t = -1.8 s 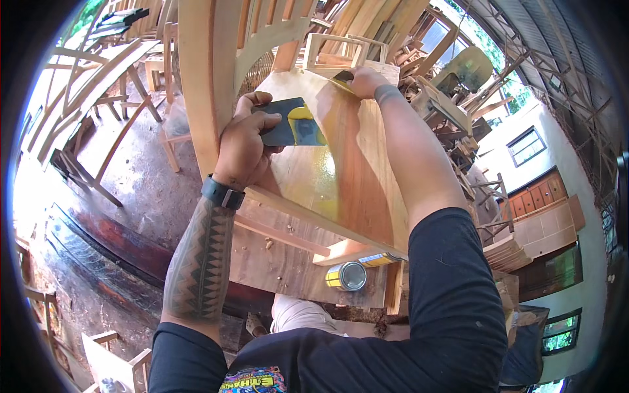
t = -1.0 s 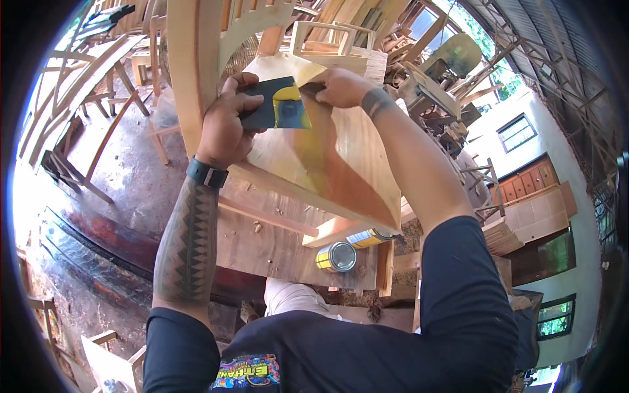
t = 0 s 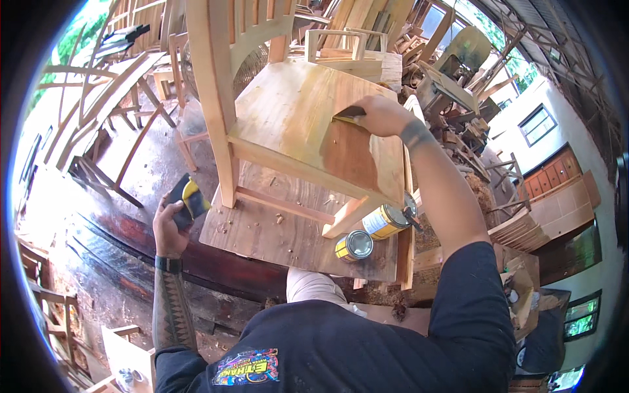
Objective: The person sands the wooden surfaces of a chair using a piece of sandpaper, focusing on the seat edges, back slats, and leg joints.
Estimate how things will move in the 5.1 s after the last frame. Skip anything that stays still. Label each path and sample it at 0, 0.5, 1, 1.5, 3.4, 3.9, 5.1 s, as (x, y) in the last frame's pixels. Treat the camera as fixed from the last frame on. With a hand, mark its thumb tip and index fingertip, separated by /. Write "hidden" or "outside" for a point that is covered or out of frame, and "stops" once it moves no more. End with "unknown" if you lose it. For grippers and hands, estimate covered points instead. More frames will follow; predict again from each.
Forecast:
dark metal scraper with blue sheen: (188, 199) (179, 158) (189, 149) (195, 153) (223, 245) (224, 247) (219, 228)
dark putty-smeared scraper: (350, 114) (359, 202) (386, 239) (360, 231) (258, 237) (275, 219) (261, 248)
wooden slat-back chair: (314, 123) (314, 123) (312, 119) (317, 123) (306, 134) stops
left hand: (178, 200)/(177, 189) (169, 162)/(183, 160) (186, 154)/(188, 151) (189, 158)/(198, 154) (231, 257)/(211, 239) (202, 245)/(218, 234) (212, 232)/(217, 219)
right hand: (358, 116)/(350, 106) (371, 199)/(351, 195) (383, 244)/(374, 233) (357, 233)/(349, 223) (272, 248)/(252, 229) (288, 225)/(271, 212) (271, 256)/(255, 240)

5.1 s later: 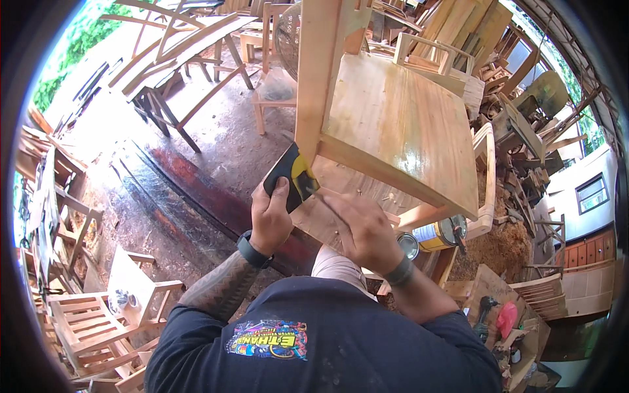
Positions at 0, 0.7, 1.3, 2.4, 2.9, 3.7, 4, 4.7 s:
dark metal scraper with blue sheen: (291, 178) (307, 194) (302, 184) (310, 146) (245, 143) (251, 191) (260, 193) (275, 190)
dark putty-smeared scraper: (329, 207) (331, 207) (366, 188) (330, 169) (400, 74) (379, 55) (376, 61) (369, 159)
left hand: (283, 179)/(292, 169) (298, 182)/(315, 183) (281, 171)/(300, 166) (302, 148)/(313, 136) (237, 163)/(230, 142) (241, 201)/(239, 189) (250, 201)/(251, 188) (261, 208)/(260, 187)
right hand: (336, 218)/(326, 197) (339, 216)/(327, 198) (368, 207)/(364, 185) (359, 198)/(336, 172) (406, 77)/(398, 73) (381, 53)/(372, 50) (387, 64)/(369, 63) (383, 161)/(364, 149)

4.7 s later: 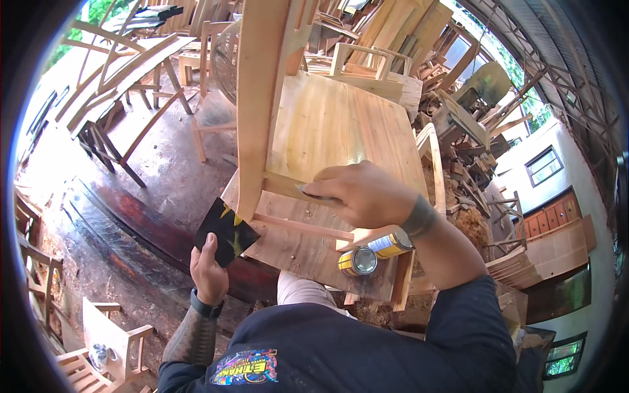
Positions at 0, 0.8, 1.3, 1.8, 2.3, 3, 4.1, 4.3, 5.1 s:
dark metal scraper with blue sheen: (227, 232) (210, 251) (227, 242) (228, 245) (228, 246) (234, 248) (240, 239) (251, 227) (251, 216)
dark putty-smeared scraper: (318, 195) (354, 190) (305, 130) (293, 181) (283, 178) (282, 182) (316, 162) (327, 184) (306, 235)
left hand: (216, 252)/(211, 231) (203, 269)/(197, 248) (210, 246)/(212, 235) (207, 247)/(216, 246) (209, 249)/(215, 244) (217, 252)/(224, 243) (220, 235)/(233, 227) (231, 224)/(248, 215) (229, 218)/(243, 203)
right hand: (333, 196)/(312, 184) (363, 189)/(346, 183) (314, 131)/(301, 126) (311, 179)/(295, 172) (303, 181)/(286, 175) (306, 186)/(290, 176) (329, 161)/(314, 153) (332, 189)/(310, 176) (312, 235)/(299, 207)

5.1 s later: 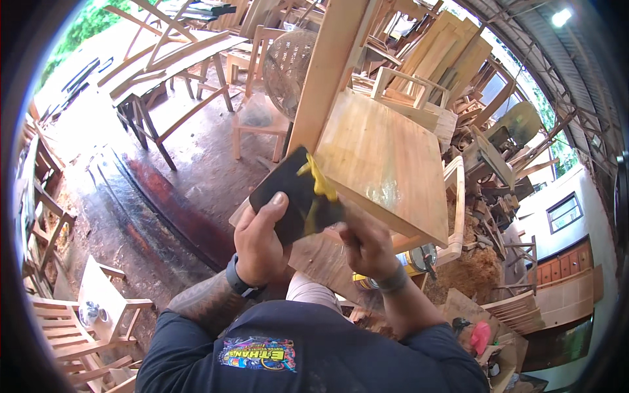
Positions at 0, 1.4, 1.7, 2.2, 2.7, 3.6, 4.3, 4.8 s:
dark metal scraper with blue sheen: (297, 196) (314, 218) (307, 214) (271, 236) (267, 232) (283, 239) (266, 235) (280, 235)
dark putty-smeared scraper: (339, 224) (341, 243) (363, 237) (355, 91) (340, 89) (346, 120) (365, 98) (329, 136)
left hand: (277, 193)/(291, 184) (317, 233)/(319, 205) (300, 229)/(309, 209) (259, 245)/(273, 227) (257, 241)/(269, 224) (271, 246)/(285, 228) (255, 242)/(268, 225) (269, 241)/(284, 226)
right hand: (344, 226)/(337, 198) (364, 230)/(337, 213) (384, 225)/(363, 201) (362, 93)/(354, 90) (351, 94)/(340, 87) (359, 121)/(345, 118) (370, 102)/(364, 100) (343, 139)/(326, 136)

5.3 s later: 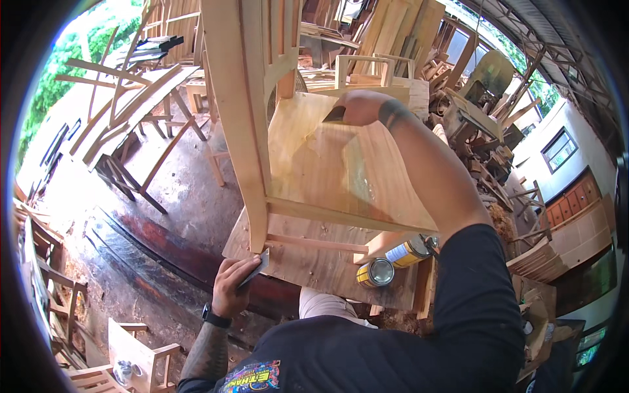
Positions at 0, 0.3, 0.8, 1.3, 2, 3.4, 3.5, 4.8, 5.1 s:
dark metal scraper with blue sheen: (255, 268) (249, 276) (242, 274) (231, 281) (237, 273) (247, 268) (248, 268) (258, 275) (270, 269)
dark putty-smeared scraper: (335, 115) (308, 120) (298, 94) (274, 115) (318, 94) (301, 96) (297, 98) (295, 181) (348, 229)
left hand: (249, 277)/(257, 258) (249, 279)/(253, 263) (243, 287)/(243, 273) (246, 272)/(251, 268) (235, 275)/(240, 269) (245, 271)/(248, 265) (245, 272)/(248, 266) (249, 277)/(257, 269) (255, 265)/(266, 259)
right hand: (346, 114)/(338, 113) (328, 125)/(323, 122) (306, 97)/(303, 93) (323, 97)/(318, 95) (322, 94)/(324, 89) (307, 100)/(309, 89) (302, 104)/(303, 92) (305, 186)/(289, 180) (344, 234)/(324, 219)

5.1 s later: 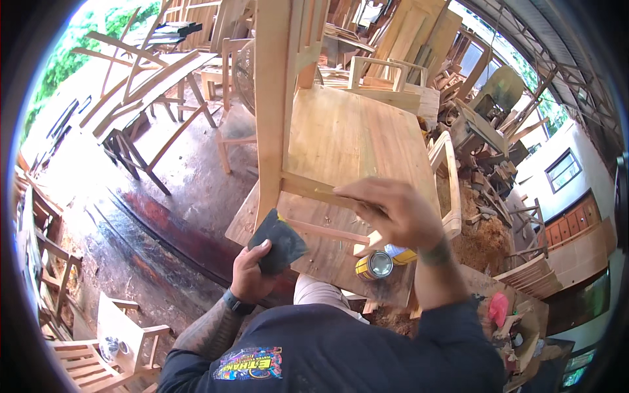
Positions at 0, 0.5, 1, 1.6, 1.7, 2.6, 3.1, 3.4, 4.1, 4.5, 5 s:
dark metal scraper with blue sheen: (277, 243) (313, 236) (283, 227) (303, 256) (303, 260) (276, 265) (307, 244) (319, 223) (267, 209) (248, 241) (246, 247)
dark putty-smeared scraper: (362, 201) (355, 243) (322, 250) (343, 250) (358, 237) (335, 89) (339, 174) (371, 158) (367, 109) (361, 157) (396, 114)
left hand: (263, 237)/(274, 232) (296, 233)/(310, 222) (268, 228)/(280, 214) (300, 272)/(305, 246) (293, 273)/(303, 251) (267, 274)/(276, 255) (308, 253)/(317, 236) (309, 221)/(322, 209) (249, 214)/(258, 196) (235, 243)/(243, 227) (232, 249)/(240, 231)
right hand: (358, 206)/(341, 190) (351, 249)/(352, 221) (328, 251)/(315, 237) (354, 245)/(332, 227) (371, 243)/(357, 214) (343, 88)/(334, 85) (363, 180)/(346, 173) (380, 179)/(362, 164) (373, 110)/(368, 108) (370, 158)/(356, 152) (392, 115)/(392, 114)

